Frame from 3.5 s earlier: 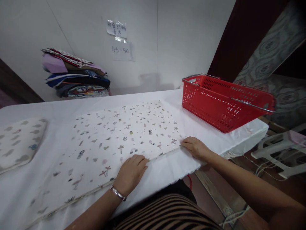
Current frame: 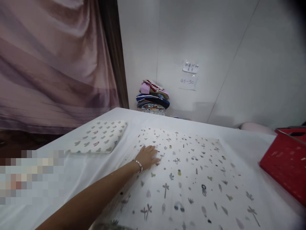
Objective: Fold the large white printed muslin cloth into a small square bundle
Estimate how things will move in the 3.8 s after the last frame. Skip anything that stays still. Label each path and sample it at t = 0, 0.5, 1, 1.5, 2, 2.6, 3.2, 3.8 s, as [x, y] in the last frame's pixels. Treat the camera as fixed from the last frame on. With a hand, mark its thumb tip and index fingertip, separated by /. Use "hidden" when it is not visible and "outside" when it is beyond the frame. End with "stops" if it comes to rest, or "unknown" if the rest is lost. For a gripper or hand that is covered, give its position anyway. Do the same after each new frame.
left hand: [160, 160]/[159, 150] [185, 141]/[181, 135] [171, 139]/[168, 133] [167, 137]/[164, 130] [159, 132]/[155, 127] [155, 131]/[150, 126] [173, 135]/[169, 129] [152, 138]/[151, 131]

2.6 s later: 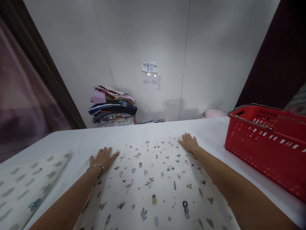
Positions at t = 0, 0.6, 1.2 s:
left hand: [118, 152]/[111, 147] [143, 150]/[138, 143] [113, 166]/[111, 155]
right hand: [178, 141]/[181, 135] [159, 145]/[161, 138] [187, 151]/[189, 143]

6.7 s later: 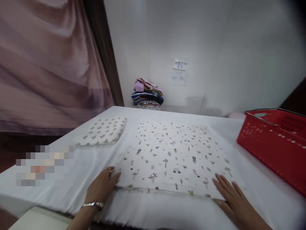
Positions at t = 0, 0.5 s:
left hand: [118, 171]/[114, 168] [118, 174]/[112, 178]
right hand: [218, 200]/[213, 179] [206, 196]/[201, 176]

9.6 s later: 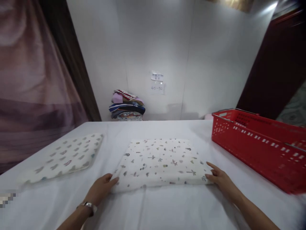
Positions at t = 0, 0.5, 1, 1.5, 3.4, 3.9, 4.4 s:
left hand: [118, 177]/[112, 183] [122, 164]/[119, 170] [129, 145]/[127, 146] [134, 139]/[131, 140] unknown
right hand: [205, 172]/[205, 162] [201, 162]/[203, 157] [190, 146]/[194, 142] [186, 140]/[190, 137] [187, 139]/[187, 138] stops

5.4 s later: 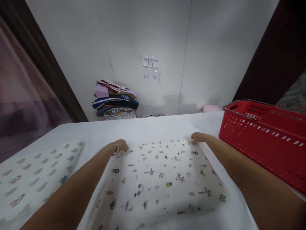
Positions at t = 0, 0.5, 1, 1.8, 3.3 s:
large white printed muslin cloth: [160, 176] [160, 177] [166, 182] [168, 196] [169, 190]
right hand: [194, 144]/[190, 141] [202, 139]/[198, 138] [268, 127]/[257, 120] [197, 145]/[193, 141] [177, 150]/[174, 152]

